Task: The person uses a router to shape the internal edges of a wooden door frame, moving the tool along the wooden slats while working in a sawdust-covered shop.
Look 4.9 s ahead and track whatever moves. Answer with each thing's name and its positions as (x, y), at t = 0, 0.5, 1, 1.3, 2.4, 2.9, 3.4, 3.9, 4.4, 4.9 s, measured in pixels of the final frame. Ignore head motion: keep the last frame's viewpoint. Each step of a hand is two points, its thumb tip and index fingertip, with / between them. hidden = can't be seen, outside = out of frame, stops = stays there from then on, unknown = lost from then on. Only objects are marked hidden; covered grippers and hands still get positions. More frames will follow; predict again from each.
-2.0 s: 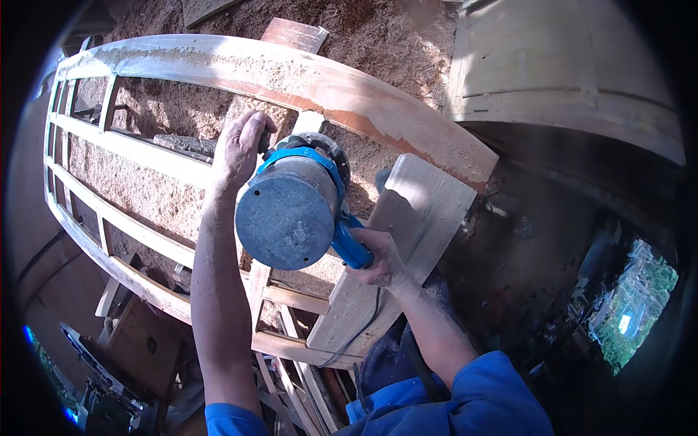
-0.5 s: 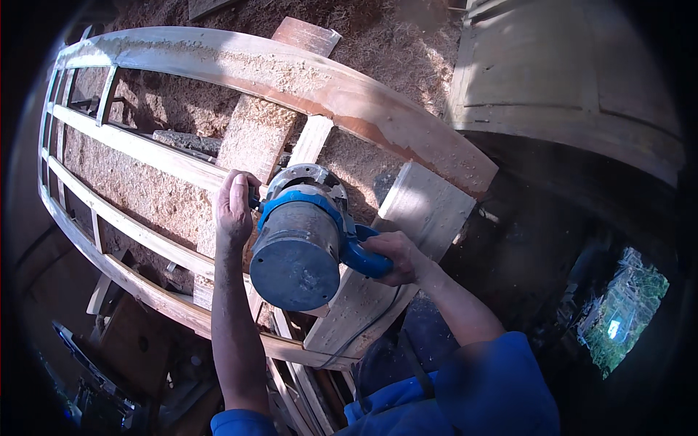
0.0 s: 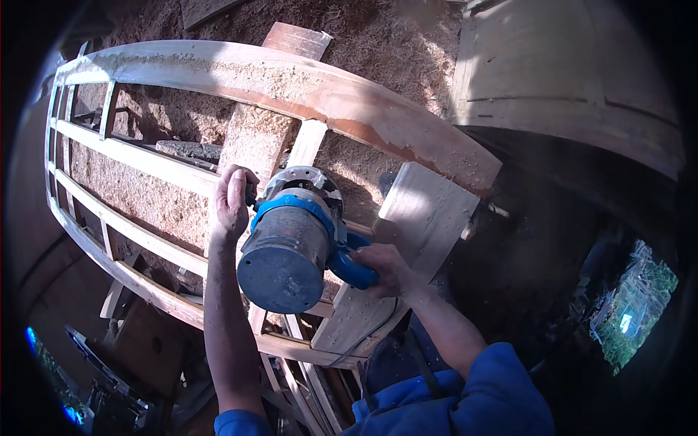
blue and grey electric router: (292, 246) (298, 219) (322, 179) (311, 210) (312, 228) (345, 243) (368, 251) (365, 252) (340, 250) (319, 243)
left hand: (238, 169)/(254, 184) (244, 138)/(261, 154) (264, 96)/(276, 114) (246, 137)/(263, 149) (243, 206)/(259, 209) (269, 215)/(289, 217) (289, 225)/(309, 226) (287, 228)/(306, 230) (262, 225)/(283, 225) (241, 221)/(262, 220)
right hand: (360, 286)/(347, 259) (371, 265)/(357, 237) (382, 232)/(374, 209) (377, 248)/(366, 224) (397, 240)/(376, 223) (424, 257)/(406, 241) (440, 263)/(421, 245) (441, 257)/(419, 243) (425, 251)/(399, 236) (410, 247)/(383, 232)

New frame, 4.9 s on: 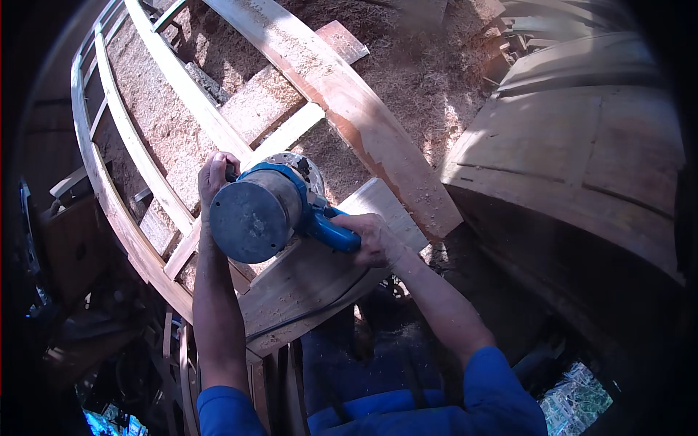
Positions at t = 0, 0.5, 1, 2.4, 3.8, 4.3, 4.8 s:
blue and grey electric router: (269, 207) (245, 182) (270, 205) (326, 214) (315, 236) (304, 245) (303, 249)
left hand: (218, 153)/(234, 164) (208, 130)/(219, 146) (234, 151)/(239, 161) (300, 136)/(306, 153) (282, 163)/(291, 179) (268, 175)/(280, 190) (263, 180)/(274, 195)
right hand: (349, 253)/(329, 227) (320, 236)/(307, 209) (340, 259)/(326, 233) (367, 277)/(368, 252) (363, 290)/(361, 262) (358, 295)/(353, 270) (359, 295)/(351, 270)

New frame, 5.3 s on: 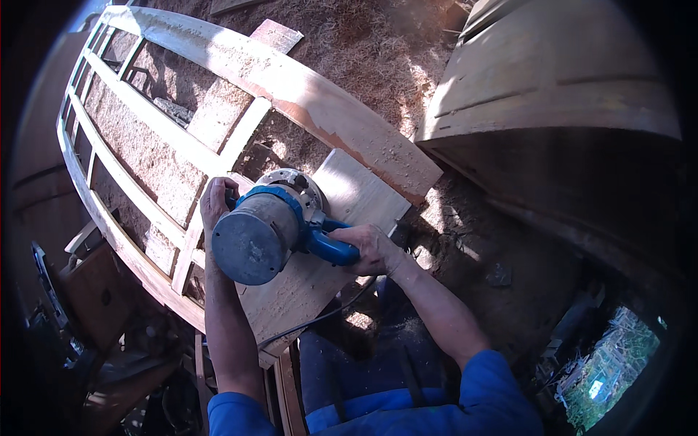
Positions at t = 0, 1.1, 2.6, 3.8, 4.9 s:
blue and grey electric router: (267, 229) (269, 228) (300, 172) (309, 150) (317, 165)
left hand: (219, 178)/(234, 191) (220, 184)/(234, 197) (261, 108)/(273, 125) (269, 94)/(280, 111) (287, 120)/(282, 118)
right hand: (344, 265)/(328, 240) (346, 266)/(329, 242) (368, 230)/(359, 200) (382, 206)/(372, 177) (386, 219)/(376, 194)

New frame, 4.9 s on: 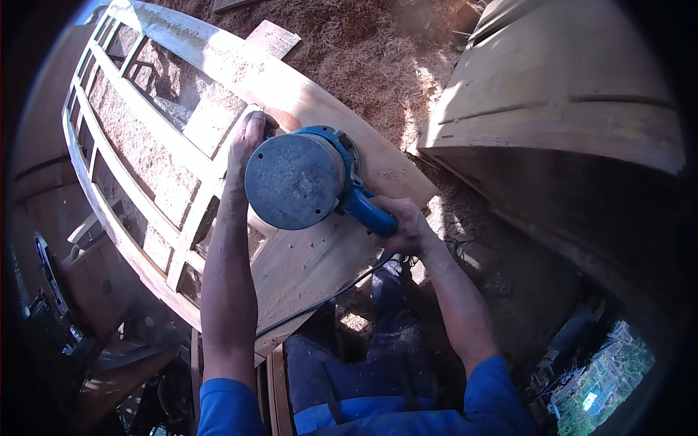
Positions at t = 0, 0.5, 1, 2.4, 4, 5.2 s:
blue and grey electric router: (304, 177) (290, 199) (268, 233) (313, 171) (283, 100) (309, 136)
left hand: (276, 129)/(270, 127) (245, 140)/(256, 154) (217, 181)/(233, 193) (257, 113)/(269, 125) (243, 73)/(247, 71) (241, 87)/(256, 103)
right hand: (375, 234)/(366, 208) (366, 246)/(353, 216) (346, 267)/(330, 244) (376, 227)/(367, 196) (333, 172)/(328, 154) (358, 197)/(351, 173)

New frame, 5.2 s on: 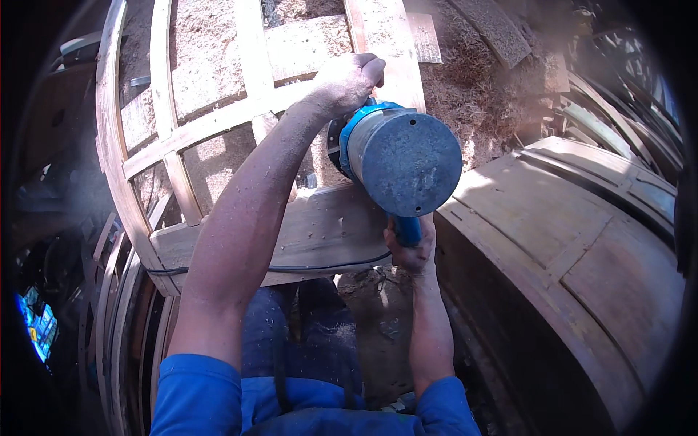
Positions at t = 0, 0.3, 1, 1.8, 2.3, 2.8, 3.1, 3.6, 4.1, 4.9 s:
blue and grey electric router: (395, 158) (394, 164) (398, 208) (397, 176) (396, 136) (387, 101) (396, 97) (407, 132) (376, 168) (299, 65)
left hand: (384, 63)/(374, 84) (384, 66)/(374, 86) (399, 117)/(387, 124) (401, 84)/(388, 97) (396, 44)/(384, 64) (387, 21)/(379, 40) (391, 18)/(385, 35) (398, 37)/(391, 54) (370, 59)/(362, 79) outside/(278, 12)
right hand: (386, 231)/(395, 208) (384, 236)/(392, 216) (381, 262)/(388, 252) (373, 244)/(383, 233) (371, 217)/(380, 198) (364, 193)/(375, 178) (368, 187)/(381, 172) (371, 206)/(390, 185) (356, 239)/(365, 221) (323, 144)/(329, 121)

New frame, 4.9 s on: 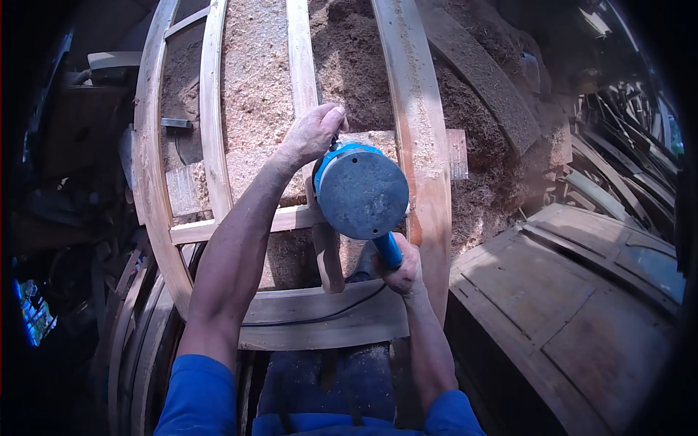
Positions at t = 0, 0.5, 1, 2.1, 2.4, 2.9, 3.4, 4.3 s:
blue and grey electric router: (361, 193) (354, 204) (347, 211) (350, 221) (342, 225) (335, 223) (343, 217) (401, 208)
left hand: (342, 109)/(342, 130) (317, 124)/(322, 143) (309, 136)/(314, 152) (310, 146)/(315, 163) (303, 149)/(309, 165) (297, 147)/(304, 164) (317, 137)/(320, 157) (388, 124)/(383, 141)
right hand: (375, 258)/(380, 240) (375, 263)/(375, 243) (374, 268)/(375, 249) (383, 274)/(380, 257) (381, 281)/(372, 256) (376, 279)/(368, 253) (377, 277)/(375, 254) (398, 271)/(403, 254)

